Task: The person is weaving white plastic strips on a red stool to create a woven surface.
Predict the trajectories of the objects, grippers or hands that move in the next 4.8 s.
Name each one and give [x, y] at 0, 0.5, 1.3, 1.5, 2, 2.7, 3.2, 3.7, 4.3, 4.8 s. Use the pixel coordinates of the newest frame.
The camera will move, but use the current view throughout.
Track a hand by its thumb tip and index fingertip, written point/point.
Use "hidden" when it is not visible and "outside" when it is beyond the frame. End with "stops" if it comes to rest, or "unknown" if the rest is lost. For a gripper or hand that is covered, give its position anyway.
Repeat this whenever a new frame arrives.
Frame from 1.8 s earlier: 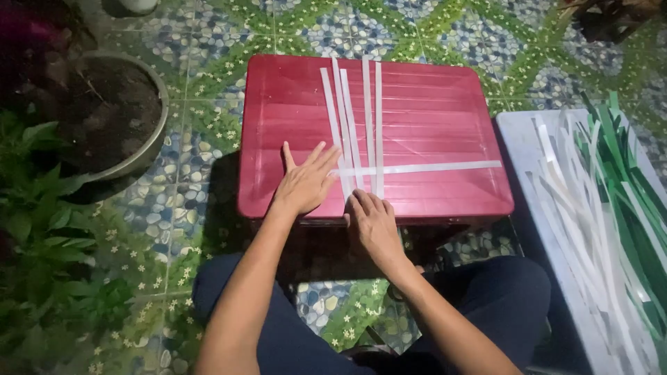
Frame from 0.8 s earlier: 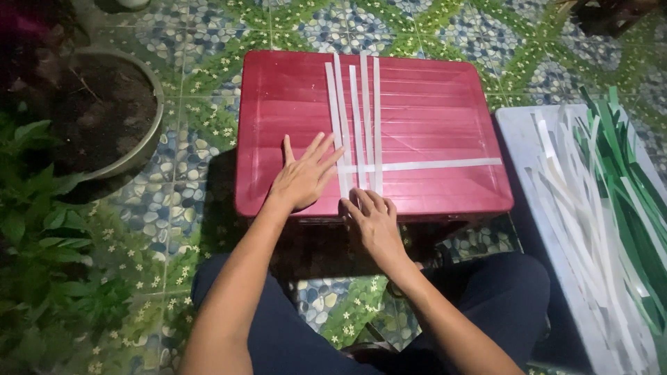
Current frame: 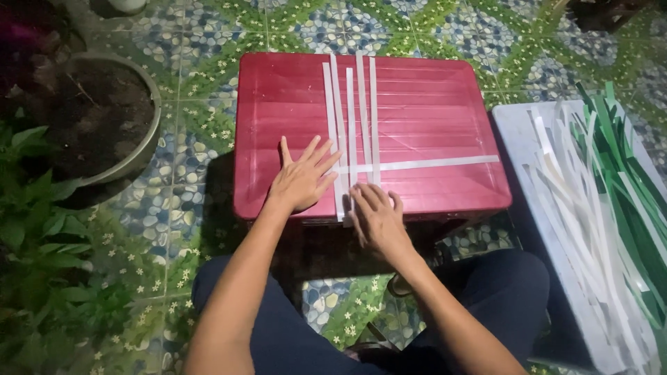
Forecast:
white plastic strip: hidden hidden hidden hidden hidden hidden hidden hidden [590, 229] outside
left hand: [335, 176]/[342, 155] [336, 177]/[342, 155] [336, 176]/[342, 154] [335, 178]/[341, 154] [334, 179]/[340, 153] [333, 179]/[339, 153] [336, 179]/[340, 157] [339, 175]/[341, 151] [313, 166]/[314, 136] [309, 165]/[307, 136]
right hand: [353, 216]/[351, 193] [370, 213]/[369, 190] [357, 210]/[359, 189] [368, 201]/[368, 180] [372, 192]/[374, 170] [366, 200]/[365, 173] [387, 193]/[389, 169] [592, 226]/[604, 211] [609, 224]/[601, 219] outside

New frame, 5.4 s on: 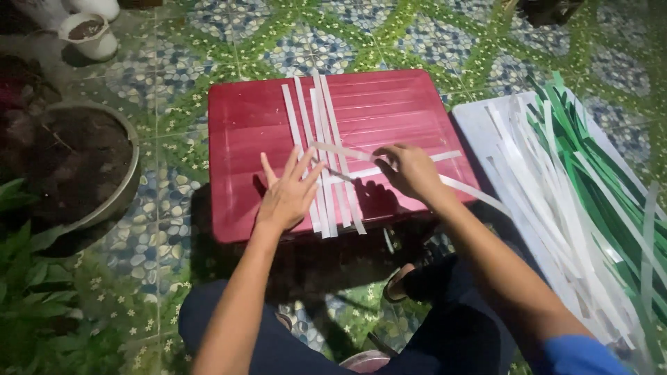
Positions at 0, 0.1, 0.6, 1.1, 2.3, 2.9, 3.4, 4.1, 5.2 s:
white plastic strip: [422, 173] [420, 169] [439, 169] [473, 173] [437, 182] [458, 162] [456, 143] [420, 163] [413, 156]
left hand: [317, 185]/[323, 165] [322, 185]/[326, 162] [332, 191]/[337, 171] [330, 190]/[333, 171] [330, 189]/[333, 170] [329, 189]/[334, 170] [329, 190]/[334, 170] stops
right hand: [378, 163]/[374, 155] [372, 161]/[369, 154] [401, 162]/[398, 157] [410, 156]/[405, 154] [401, 178]/[398, 168] [396, 157]/[394, 154] [390, 153]/[387, 151] [378, 166]/[375, 158] [367, 153]/[361, 149]

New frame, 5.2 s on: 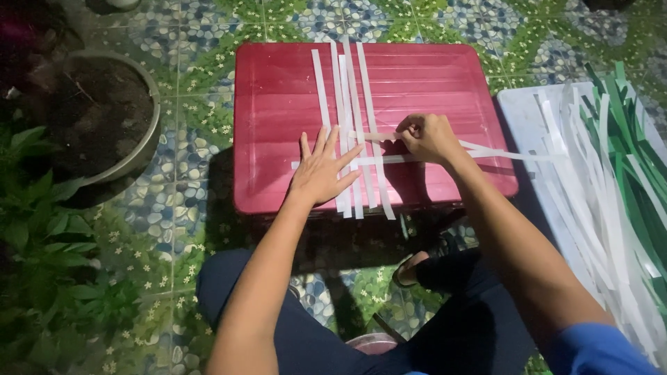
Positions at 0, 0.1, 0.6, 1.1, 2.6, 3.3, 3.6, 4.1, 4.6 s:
white plastic strip: [450, 143] [450, 143] [445, 145] [423, 135] [412, 142] [407, 146] stops
right hand: [400, 135]/[394, 129] [400, 135]/[394, 130] [398, 133]/[392, 128] [380, 139]/[373, 136] [377, 153]/[371, 147] [380, 150]/[375, 148] [376, 151]/[370, 150] [373, 156]/[367, 146] [389, 169]/[382, 144]

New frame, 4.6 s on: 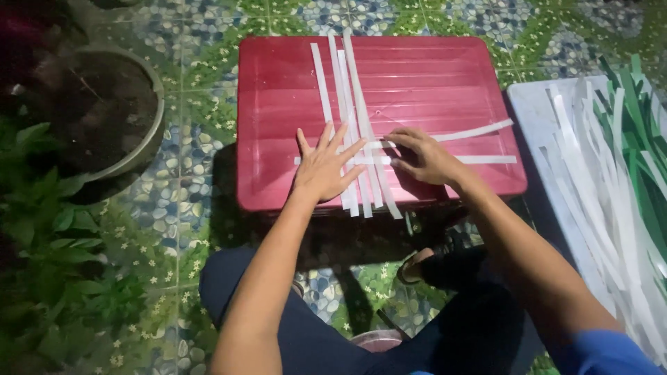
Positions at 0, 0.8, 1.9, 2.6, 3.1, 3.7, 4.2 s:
white plastic strip: [404, 160] [400, 146] stops
left hand: [364, 168]/[365, 142] [362, 167]/[364, 141] [352, 159]/[349, 143] [336, 155]/[346, 129] [327, 149]/[337, 128] [325, 149]/[328, 134] [323, 149]/[326, 133]
right hand: [394, 165]/[387, 140] [386, 151]/[382, 144] [389, 150]/[384, 147] [384, 153]/[381, 147] [349, 197]/[344, 183] [354, 165]/[346, 152] [353, 167]/[348, 144]

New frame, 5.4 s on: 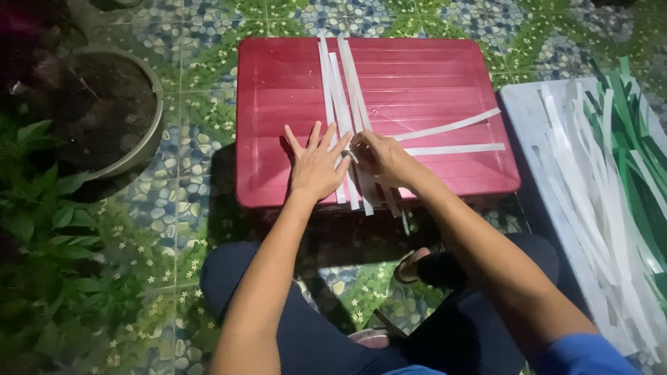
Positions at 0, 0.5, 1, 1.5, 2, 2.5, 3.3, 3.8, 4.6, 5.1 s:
left hand: [349, 157]/[351, 136] [343, 154]/[345, 128] [333, 153]/[332, 126] [330, 152]/[332, 126] [330, 151]/[329, 124] stops
right hand: [361, 166]/[354, 146] [355, 170]/[347, 150] [341, 176]/[337, 140] [338, 178]/[336, 135] [342, 181]/[338, 135] [350, 182]/[342, 131] [353, 180]/[346, 134] [356, 180]/[344, 137] [368, 169]/[356, 136] [372, 166]/[361, 131]

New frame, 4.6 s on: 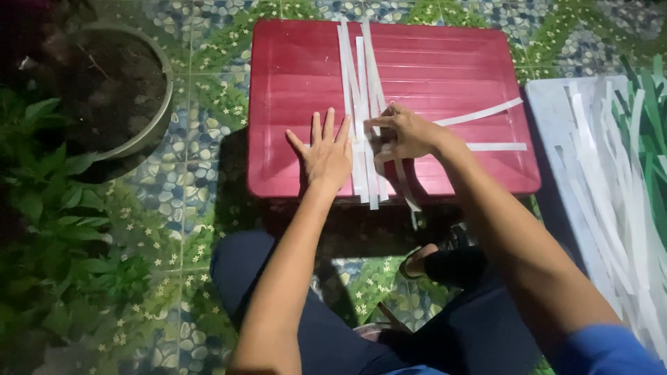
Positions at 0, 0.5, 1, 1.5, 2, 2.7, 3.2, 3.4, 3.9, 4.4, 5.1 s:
white plastic strip: [382, 106] [381, 109] [381, 112] [380, 112] [384, 113] [388, 114] [416, 115] stops
white plastic strip: [418, 127] [418, 127] [418, 127] [416, 127] [422, 136] [425, 134] [447, 130] [447, 130] [447, 130] [447, 130] [435, 130]
left hand: [348, 140]/[348, 117] [347, 140]/[348, 117] [346, 141]/[347, 118] [347, 141]/[347, 118] [346, 141]/[348, 117] [346, 144]/[349, 118] [335, 154]/[337, 130] [340, 148]/[342, 122] [355, 136]/[354, 113] [351, 137]/[350, 114] [406, 157]/[402, 121]
right hand: [382, 163]/[371, 128] [386, 160]/[377, 123] [398, 154]/[392, 129] [391, 157]/[382, 129] [389, 153]/[382, 137] [386, 156]/[383, 135] [501, 147]/[518, 120] [590, 181]/[615, 165] [624, 204]/[626, 202] [495, 169]/[498, 148] [399, 148]/[394, 128]

